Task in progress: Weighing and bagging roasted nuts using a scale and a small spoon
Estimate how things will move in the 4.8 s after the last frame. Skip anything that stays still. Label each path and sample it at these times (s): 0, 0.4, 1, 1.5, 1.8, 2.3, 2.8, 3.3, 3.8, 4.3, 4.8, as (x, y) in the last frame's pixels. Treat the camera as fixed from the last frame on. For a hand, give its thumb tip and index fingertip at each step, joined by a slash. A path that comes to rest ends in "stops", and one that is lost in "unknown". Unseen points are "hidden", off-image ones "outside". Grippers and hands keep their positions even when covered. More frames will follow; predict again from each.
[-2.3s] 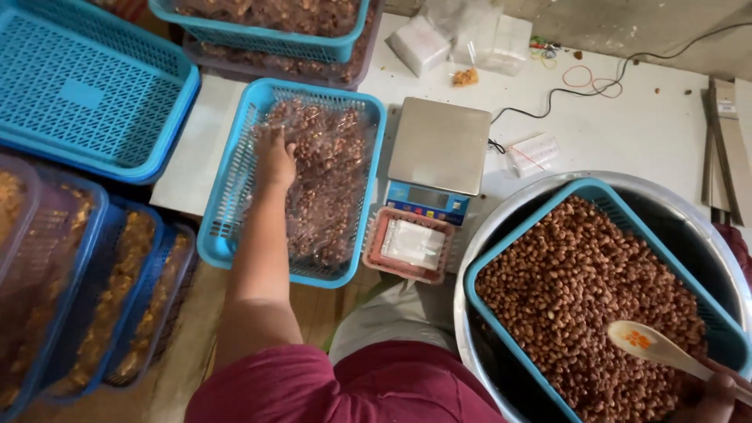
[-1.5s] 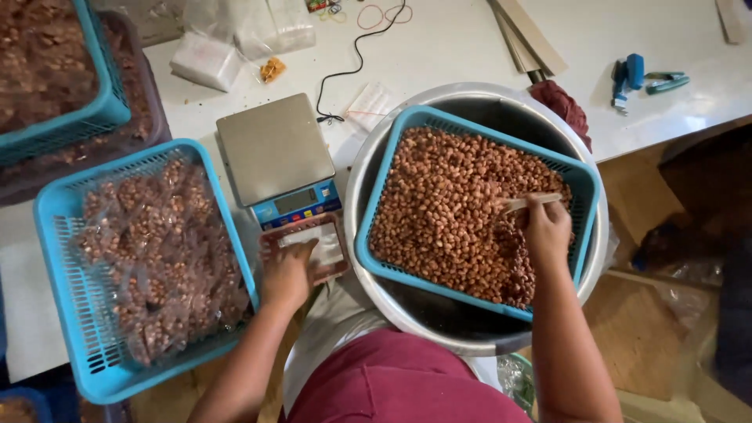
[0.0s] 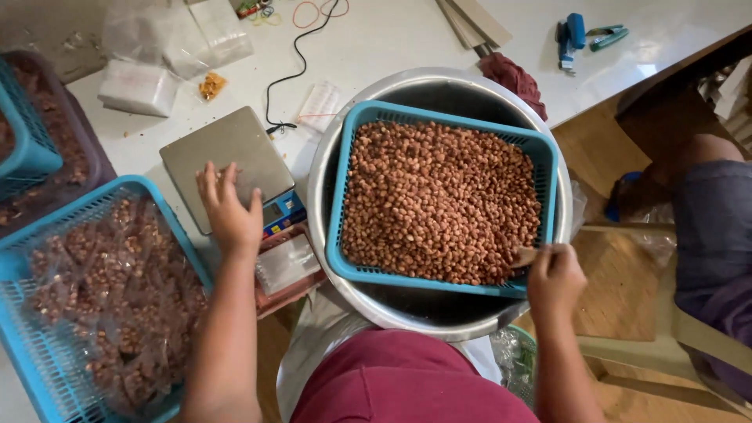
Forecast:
cream plastic spoon: (529, 255) (531, 209) (468, 193) (457, 191) (522, 197) (512, 204) (524, 208) (502, 210) (500, 200) (503, 194) (471, 202)
small clear plastic bag: (233, 188) (225, 182) (225, 182) (225, 182) (225, 182) (266, 211) (378, 242) (380, 252) (218, 179) stops
small clear plastic bag: hidden (276, 257) (378, 239) (394, 229) (252, 138) (213, 153) (213, 153) (213, 153) (213, 153) (323, 201) (402, 247)
left hand: (258, 191)/(239, 172) (295, 281)/(289, 268) (383, 240)/(380, 230) (410, 233)/(411, 205) (262, 142)/(266, 139) (260, 204)/(256, 202) (372, 234)/(383, 220) (376, 237)/(389, 228) (249, 174)/(235, 156) (338, 210)/(348, 196) (416, 270)/(412, 214)
right hand: (549, 246)/(547, 256) (540, 203)/(532, 206) (496, 179)/(484, 180) (489, 202)/(474, 206) (552, 191)/(546, 190) (545, 197)/(537, 198) (555, 202)/(547, 204) (524, 201)/(523, 203) (527, 192)/(522, 194) (533, 186)/(522, 188) (503, 188)/(488, 189)

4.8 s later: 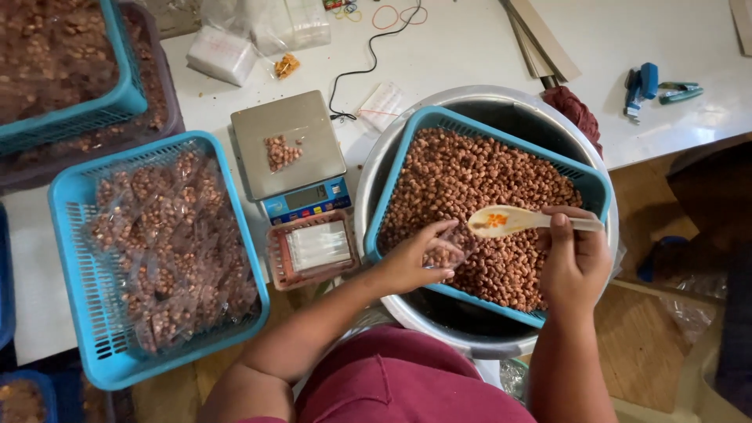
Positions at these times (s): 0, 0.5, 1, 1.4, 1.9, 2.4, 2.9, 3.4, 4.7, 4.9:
cream plastic spoon: (526, 220) (539, 217) (560, 230) (554, 222) (546, 228) (542, 211) (517, 206) (503, 203) (542, 204) (536, 207)
small clear plastic bag: (284, 152) (284, 152) (289, 162) (174, 232) hidden hidden hidden hidden hidden hidden
small clear plastic bag: (445, 250) (423, 237) (297, 155) (184, 222) hidden hidden hidden hidden hidden hidden
small clear plastic bag: hidden hidden hidden hidden hidden (316, 238) (360, 224) (428, 231) (292, 155) (292, 155)
left hand: (453, 277)/(459, 222) (426, 234)/(438, 229) (300, 165)/(299, 147) (191, 216)/(196, 212) (313, 253)/(323, 240) (312, 235)/(315, 229) (355, 211)/(378, 208) (431, 244)/(430, 244) (317, 258)/(324, 246) (323, 271)/(321, 246)
right hand: (564, 212)/(547, 210) (574, 211)/(566, 212) (591, 223)/(582, 218) (598, 216)/(585, 217) (563, 232)/(559, 226) (565, 204)/(551, 203) (541, 199)/(529, 198) (532, 191)/(520, 191) (564, 198)/(551, 201) (565, 199)/(551, 198)

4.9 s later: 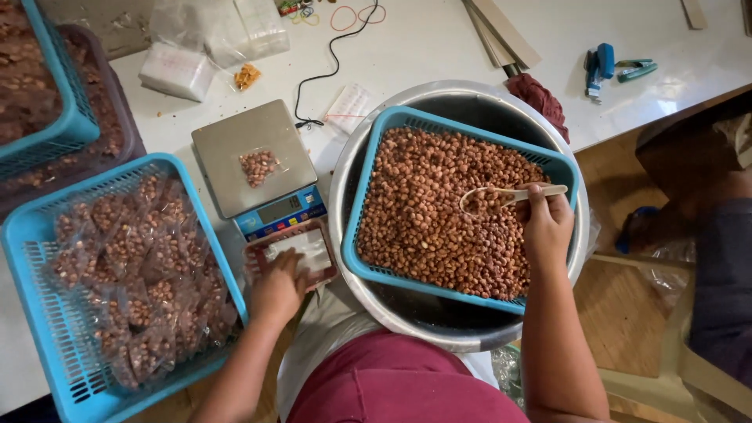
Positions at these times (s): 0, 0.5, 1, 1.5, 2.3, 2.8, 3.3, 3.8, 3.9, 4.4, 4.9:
cream plastic spoon: (510, 196) (474, 202) (475, 200) (484, 182) (518, 193) (510, 208) (480, 209) (524, 214) (526, 215) (521, 206) (574, 186)
small clear plastic bag: (261, 167) (261, 167) (261, 167) (261, 167) (261, 167) (273, 168) (419, 241) (264, 185) (259, 169) (189, 258) hidden
small clear plastic bag: (294, 250) (367, 226) (401, 228) (416, 232) (301, 149) (246, 141) (246, 141) (246, 141) (244, 141) (168, 263) hidden
left hand: (307, 280)/(302, 255) (347, 223)/(353, 216) (400, 238)/(403, 235) (421, 243)/(421, 226) (313, 155)/(316, 153) (274, 168)/(272, 162) (422, 260)/(427, 216) (282, 185)/(286, 176) (275, 179)/(278, 160) (181, 245)/(190, 241) (231, 247)/(221, 234)
right hand: (536, 186)/(523, 187) (496, 188)/(485, 189) (498, 187)/(485, 188) (511, 172)/(495, 177) (548, 182)/(535, 186) (543, 200)/(530, 203) (513, 206)/(502, 201) (554, 209)/(549, 204) (558, 212)/(552, 208) (559, 199)/(546, 199) (604, 190)/(597, 186)

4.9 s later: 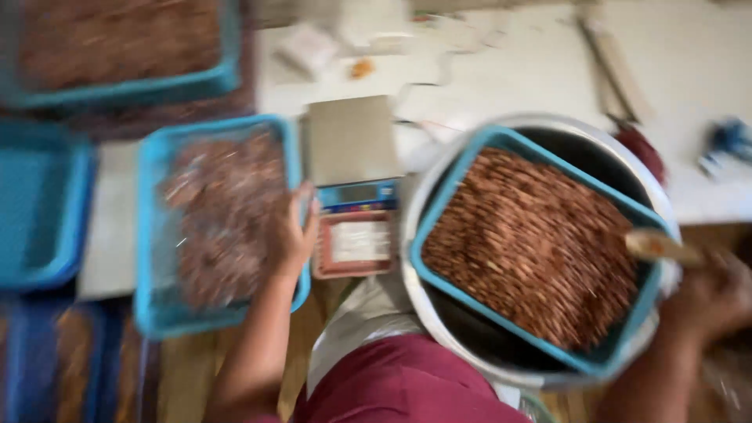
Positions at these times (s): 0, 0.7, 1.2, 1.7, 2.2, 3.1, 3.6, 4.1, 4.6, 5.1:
cream plastic spoon: (667, 249) (603, 242) (601, 238) (539, 231) (637, 238) (662, 243) (630, 253) (583, 238) (563, 226) (610, 269)
small clear plastic bag: hidden (362, 232) (446, 237) (492, 247) (460, 209) (356, 149) (356, 149) (356, 149) (356, 149) (347, 145)
small clear plastic bag: hidden hidden hidden hidden hidden (354, 231) (378, 228) (473, 249) (473, 246) (358, 126)
left hand: (314, 207)/(309, 193) (360, 245)/(362, 232) (444, 232)/(451, 235) (500, 264)/(498, 249) (458, 215)/(466, 211) (359, 250)/(363, 231) (394, 220)/(393, 223) (480, 263)/(479, 242) (485, 266)/(484, 237) (366, 130)/(370, 121)
right hand: (704, 262)/(696, 256) (608, 239)/(597, 239) (625, 235)/(611, 232) (563, 237)/(550, 232) (677, 240)/(659, 234) (682, 256)/(674, 257) (642, 250)/(623, 259) (612, 230)/(597, 236) (596, 262)/(573, 252) (641, 276)/(635, 267)

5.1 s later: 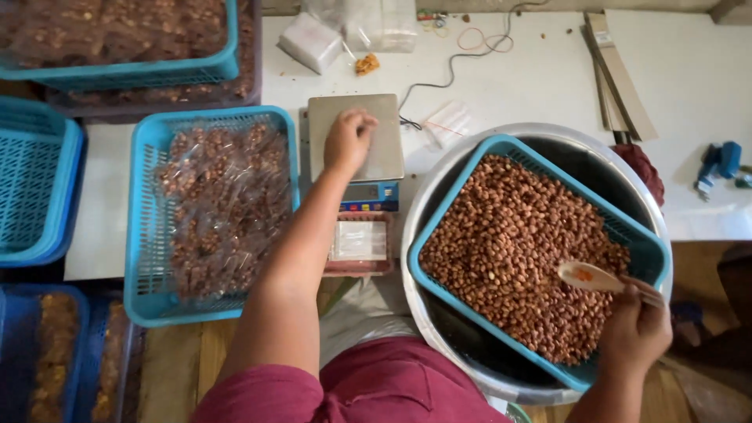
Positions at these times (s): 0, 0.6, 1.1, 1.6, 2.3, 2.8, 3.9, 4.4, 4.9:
cream plastic spoon: (604, 282) (590, 262) (639, 324) (597, 285) (553, 241) (607, 267) (576, 270) (607, 288) (603, 288)
small clear plastic bag: (350, 141) (231, 187) hidden hidden hidden hidden hidden hidden hidden
small clear plastic bag: (362, 122) (358, 121) (358, 121) (358, 121) (358, 121) (358, 121) (482, 278) (398, 148) (351, 128)
small clear plastic bag: hidden hidden hidden (355, 238) (473, 256) (407, 198) (353, 150) (353, 150) (361, 153)
left hand: (370, 127)/(375, 119) (239, 181)/(239, 178) (281, 198)/(265, 179) (353, 254)/(358, 237) (482, 274)/(480, 255) (410, 201)/(418, 201) (482, 304)/(507, 264) (402, 144)/(415, 155) (375, 147)/(375, 145)
right hand: (634, 290)/(628, 281) (608, 259)/(612, 257) (645, 320)/(645, 314) (601, 277)/(600, 281) (579, 246)/(564, 241) (635, 270)/(629, 268) (609, 270)/(594, 267) (635, 290)/(632, 287) (638, 293)/(628, 290)

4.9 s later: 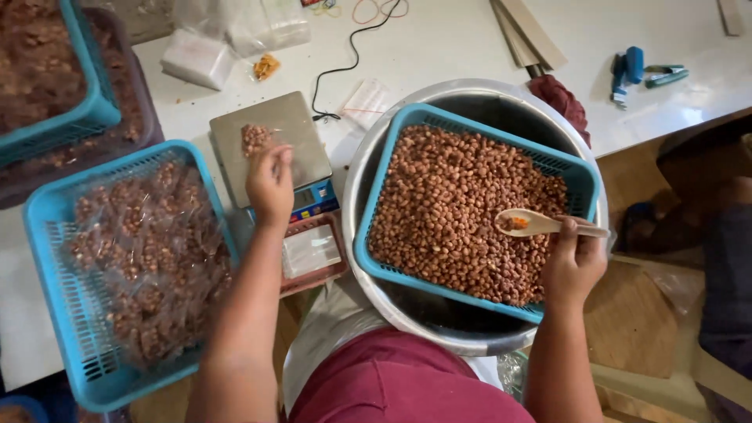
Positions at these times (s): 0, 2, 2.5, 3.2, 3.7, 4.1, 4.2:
cream plastic spoon: (545, 224) hidden hidden (537, 224) (522, 208) (493, 207) (470, 219)
small clear plastic bag: (277, 162) (78, 249) hidden hidden hidden hidden hidden
small clear plastic bag: hidden hidden hidden (314, 248) (305, 236) (420, 241) (424, 244)
left hand: (291, 152)/(290, 149) (104, 253)/(82, 252) (93, 277)/(105, 278) (311, 258)/(313, 241) (305, 236)/(311, 233) (434, 255)/(430, 238) (440, 259)/(433, 239)

